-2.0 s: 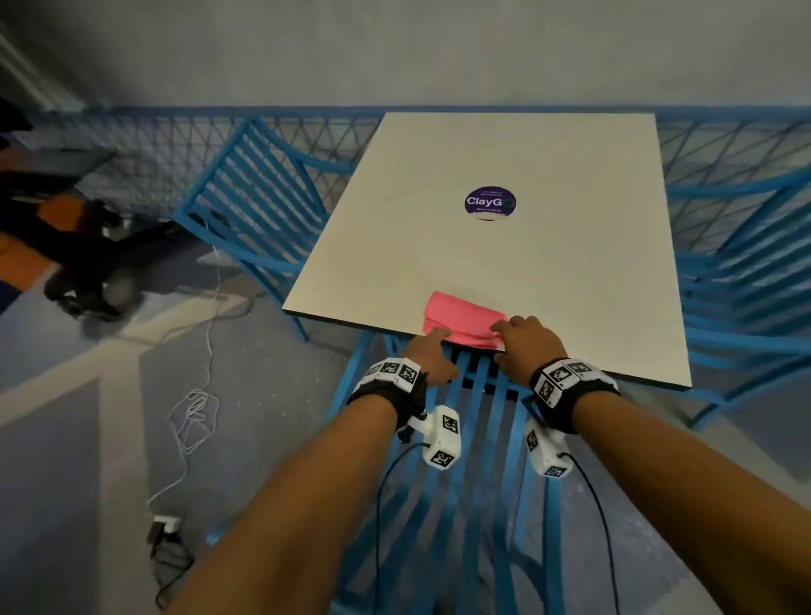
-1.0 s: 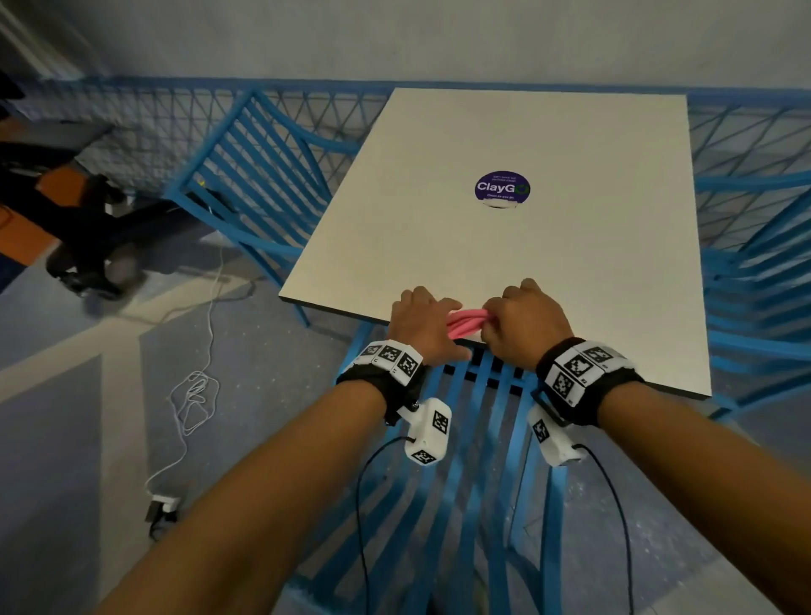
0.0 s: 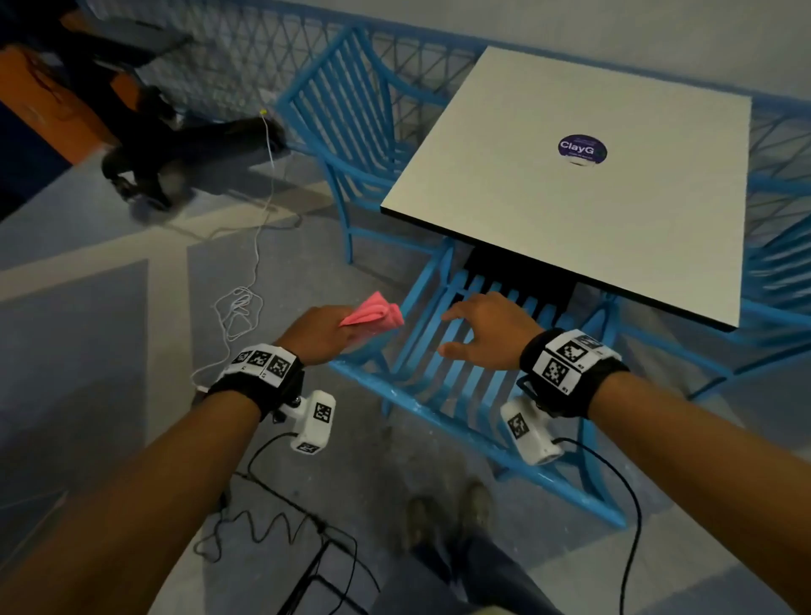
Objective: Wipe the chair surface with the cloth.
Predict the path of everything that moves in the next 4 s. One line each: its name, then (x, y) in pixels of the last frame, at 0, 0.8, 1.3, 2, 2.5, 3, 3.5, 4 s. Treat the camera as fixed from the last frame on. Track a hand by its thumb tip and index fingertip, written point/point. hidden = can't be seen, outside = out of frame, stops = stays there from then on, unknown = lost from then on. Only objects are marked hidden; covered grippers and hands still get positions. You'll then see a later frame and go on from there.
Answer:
pink cloth: (373, 317) (394, 383) (327, 339) (322, 390) (390, 421) (302, 368) (302, 395) (332, 392)
left hand: (372, 328)/(360, 338) (414, 399)/(423, 402) (334, 339)/(342, 341) (328, 380)/(345, 369) (396, 408)/(410, 411) (310, 350)/(329, 349) (306, 365)/(317, 371) (339, 365)/(352, 352)
right hand: (440, 349)/(446, 318) (412, 425)/(414, 341) (403, 401)/(414, 320) (393, 369)/(408, 331) (393, 376)/(406, 339) (381, 375)/(394, 339) (406, 376)/(413, 342) (429, 382)/(439, 351)

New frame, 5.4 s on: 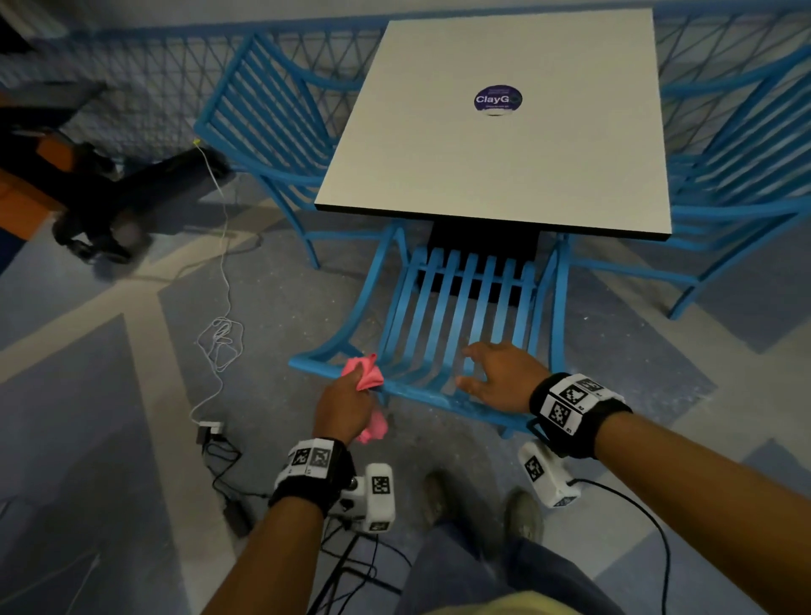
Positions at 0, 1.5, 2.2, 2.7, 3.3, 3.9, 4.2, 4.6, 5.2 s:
pink cloth: (369, 389) (523, 371) (435, 360) (562, 378) (572, 390) (552, 349) (584, 404) (549, 377) (518, 411)
left hand: (364, 393)/(377, 362) (542, 368)/(516, 408) (431, 369)/(427, 377) (577, 376)/(568, 395) (589, 388)/(566, 422) (567, 343)/(559, 373) (595, 403)/(587, 421) (562, 374)/(556, 398) (518, 420)/(524, 429)
right hand: (456, 379)/(464, 349) (542, 374)/(544, 358) (561, 396)/(565, 375) (586, 367)/(586, 378) (634, 392)/(628, 402) (683, 379)/(673, 397) (653, 383)/(648, 403) (649, 372)/(646, 391) (577, 377)/(581, 368)

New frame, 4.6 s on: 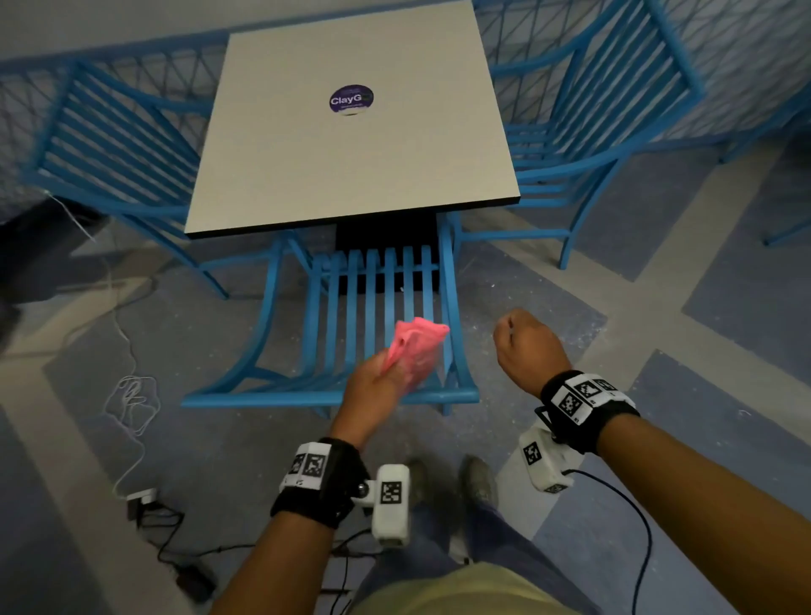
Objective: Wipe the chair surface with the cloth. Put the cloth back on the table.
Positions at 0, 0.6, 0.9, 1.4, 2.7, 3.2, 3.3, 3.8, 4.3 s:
pink cloth: (416, 349) (412, 387) (429, 407) (356, 395) (351, 456) (461, 451) (470, 447) (393, 413) (344, 342)
left hand: (421, 343)/(429, 365) (413, 395)/(422, 402) (431, 384)/(440, 399) (363, 379)/(378, 399) (365, 434)/(358, 458) (461, 414)/(467, 419) (475, 419)/(483, 428) (403, 396)/(397, 408) (342, 335)/(353, 329)
right hand: (504, 321)/(505, 338) (450, 342)/(455, 332) (455, 337)/(459, 329) (449, 348)/(451, 335) (494, 353)/(497, 343) (480, 363)/(481, 350) (479, 364)/(480, 352) (401, 394)/(404, 361) (356, 330)/(365, 320)

